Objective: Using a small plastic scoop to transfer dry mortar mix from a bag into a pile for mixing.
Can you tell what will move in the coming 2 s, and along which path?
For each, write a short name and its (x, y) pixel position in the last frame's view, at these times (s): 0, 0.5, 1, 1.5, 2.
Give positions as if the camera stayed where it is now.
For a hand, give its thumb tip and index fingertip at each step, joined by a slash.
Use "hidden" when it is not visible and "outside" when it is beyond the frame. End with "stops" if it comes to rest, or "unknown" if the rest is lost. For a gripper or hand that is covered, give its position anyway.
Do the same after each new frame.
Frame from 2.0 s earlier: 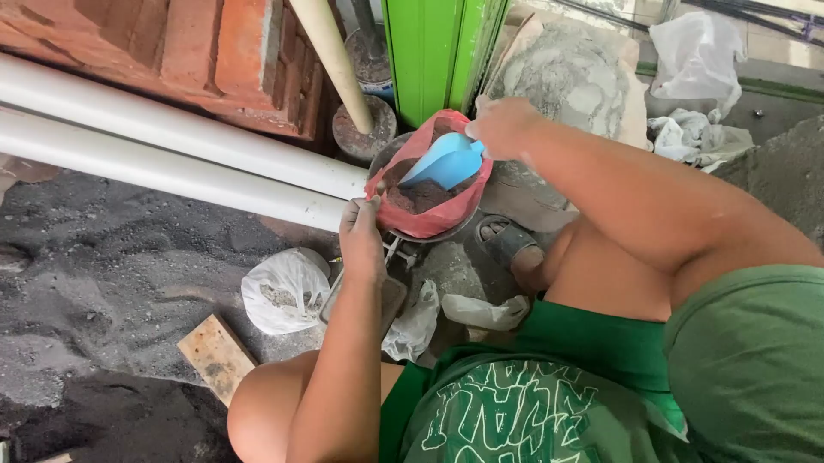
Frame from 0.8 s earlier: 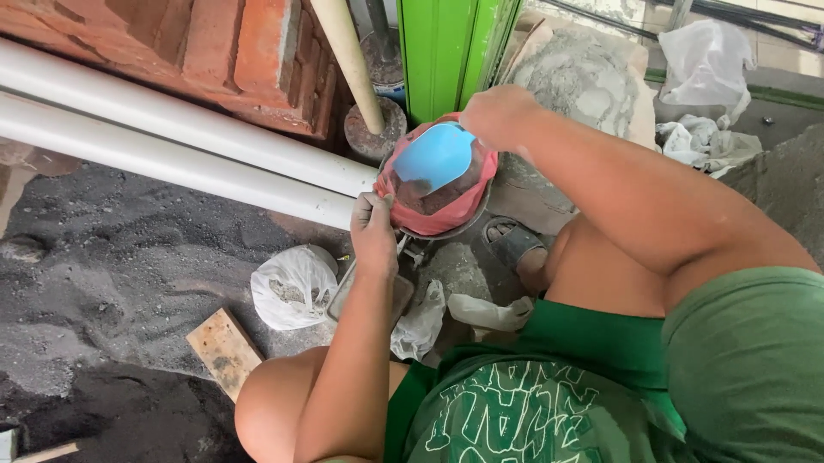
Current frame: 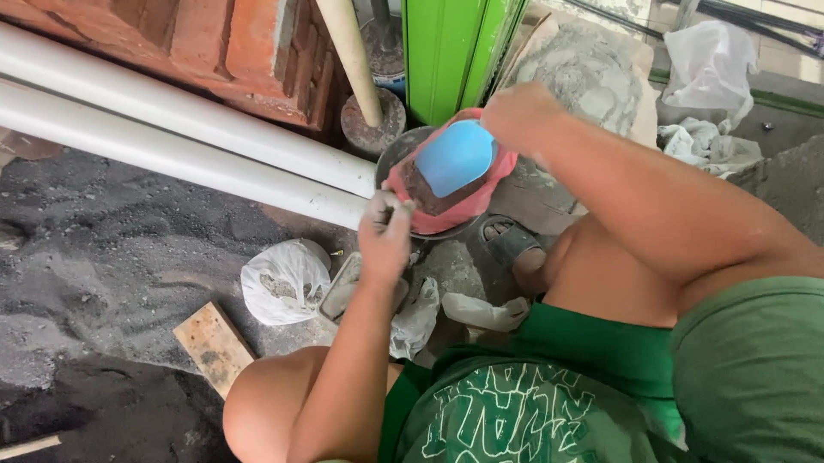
blue plastic scoop: (456, 157) (461, 142) (446, 154) (457, 146) (445, 145)
left hand: (406, 205)/(403, 223) (400, 200)/(392, 216) (395, 194)/(390, 208) (393, 193)/(389, 209) (383, 195)/(378, 194)
right hand: (521, 123)/(528, 140) (519, 157)/(515, 158) (493, 165)/(498, 182) (494, 155)/(501, 171) (503, 146)/(506, 166)

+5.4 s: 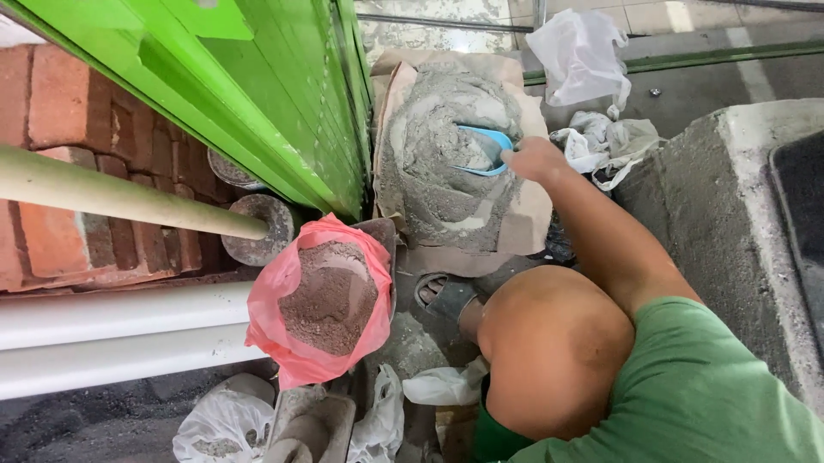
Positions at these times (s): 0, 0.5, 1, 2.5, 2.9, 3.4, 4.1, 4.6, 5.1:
blue plastic scoop: (483, 149) (486, 145) (475, 166) (342, 303) (348, 281) (319, 279) (343, 287) (356, 272) (347, 273)
right hand: (501, 153)/(518, 154) (517, 155)/(530, 157) (529, 160)/(552, 158) (377, 276)/(414, 288) (382, 263)/(408, 264) (360, 264)/(381, 271) (366, 261)/(404, 261) (377, 249)/(414, 243) (373, 243)/(407, 249)

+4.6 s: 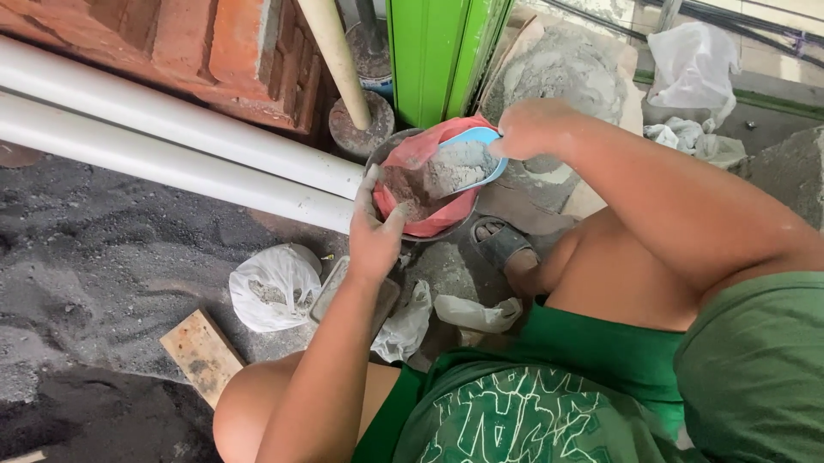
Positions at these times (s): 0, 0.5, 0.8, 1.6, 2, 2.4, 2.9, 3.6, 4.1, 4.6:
blue plastic scoop: (466, 161) (464, 153) (458, 144) (467, 153) (466, 156) (462, 162) (456, 163) (459, 160) (449, 175) (466, 148)
right hand: (495, 144)/(524, 151) (496, 134)/(526, 145) (493, 130)/(522, 142) (501, 135)/(530, 140) (502, 139)/(529, 141) (500, 144)/(524, 140) (488, 141)/(518, 150) (488, 138)/(519, 149) (474, 162)/(501, 168) (500, 137)/(528, 139)

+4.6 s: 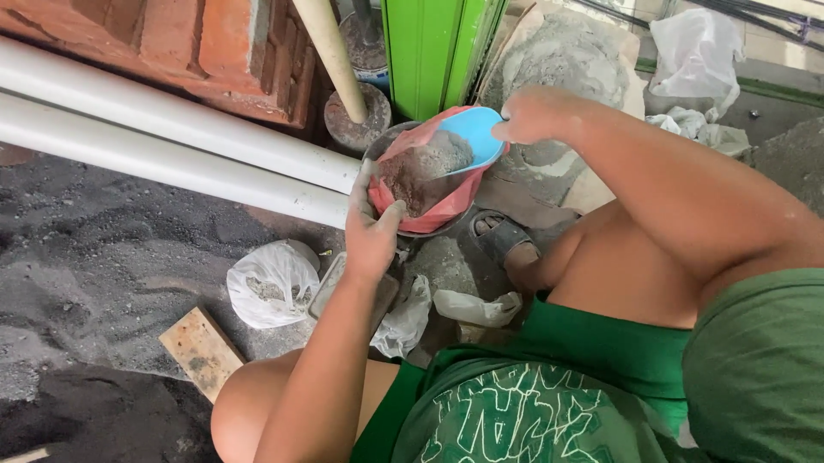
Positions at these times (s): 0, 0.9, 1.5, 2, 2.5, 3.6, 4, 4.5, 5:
blue plastic scoop: (465, 141) (477, 142) (459, 145) (457, 145) (456, 143) (449, 140) (431, 161) (442, 169) (421, 172)
right hand: (499, 129)/(528, 131) (513, 126)/(543, 123) (494, 129)/(528, 130) (493, 134)/(520, 127) (494, 129)/(524, 128) (493, 129)/(523, 132) (474, 158)/(481, 163) (487, 175)/(496, 187) (471, 171)/(483, 186)

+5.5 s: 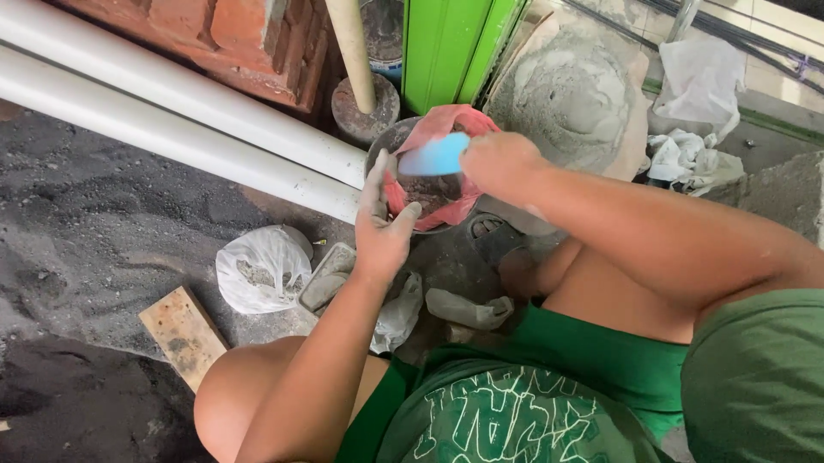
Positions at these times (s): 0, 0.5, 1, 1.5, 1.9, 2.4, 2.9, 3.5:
blue plastic scoop: (435, 156) (438, 179) (442, 146) (444, 160) (448, 155) (457, 162) (450, 163) (435, 161)
left hand: (415, 206)/(380, 150) (409, 194)/(377, 146) (412, 201)/(381, 152) (385, 193)/(368, 164) (386, 197)/(369, 168) (383, 195)/(357, 154) (391, 189)/(364, 162) (395, 188)/(363, 155)
right hand: (482, 161)/(489, 172) (466, 190)/(496, 184) (493, 157)/(498, 164) (477, 159)/(487, 146) (479, 135)/(488, 143) (499, 120)/(501, 141) (485, 142)/(486, 139) (482, 160)/(482, 168)

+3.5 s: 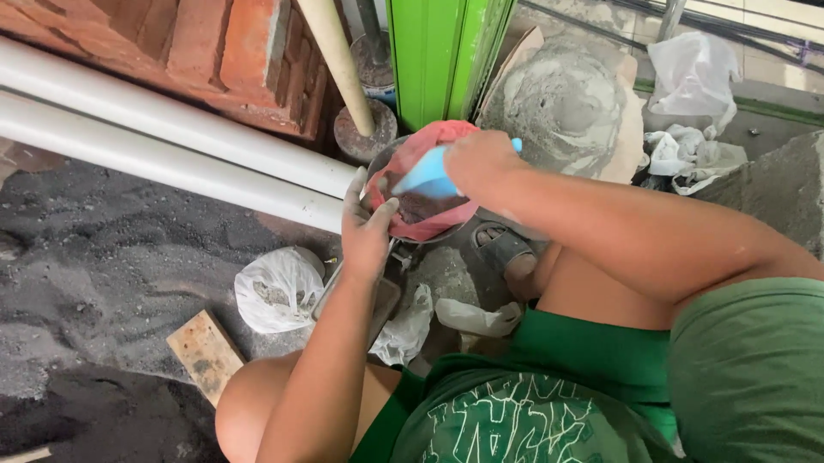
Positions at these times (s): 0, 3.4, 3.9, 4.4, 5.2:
blue plastic scoop: (431, 174) (580, 137) (582, 139) (593, 131) (476, 152)
right hand: (475, 169)/(476, 177) (594, 142)/(595, 155) (594, 155)/(592, 162) (619, 147)/(621, 169) (527, 161)/(551, 173)

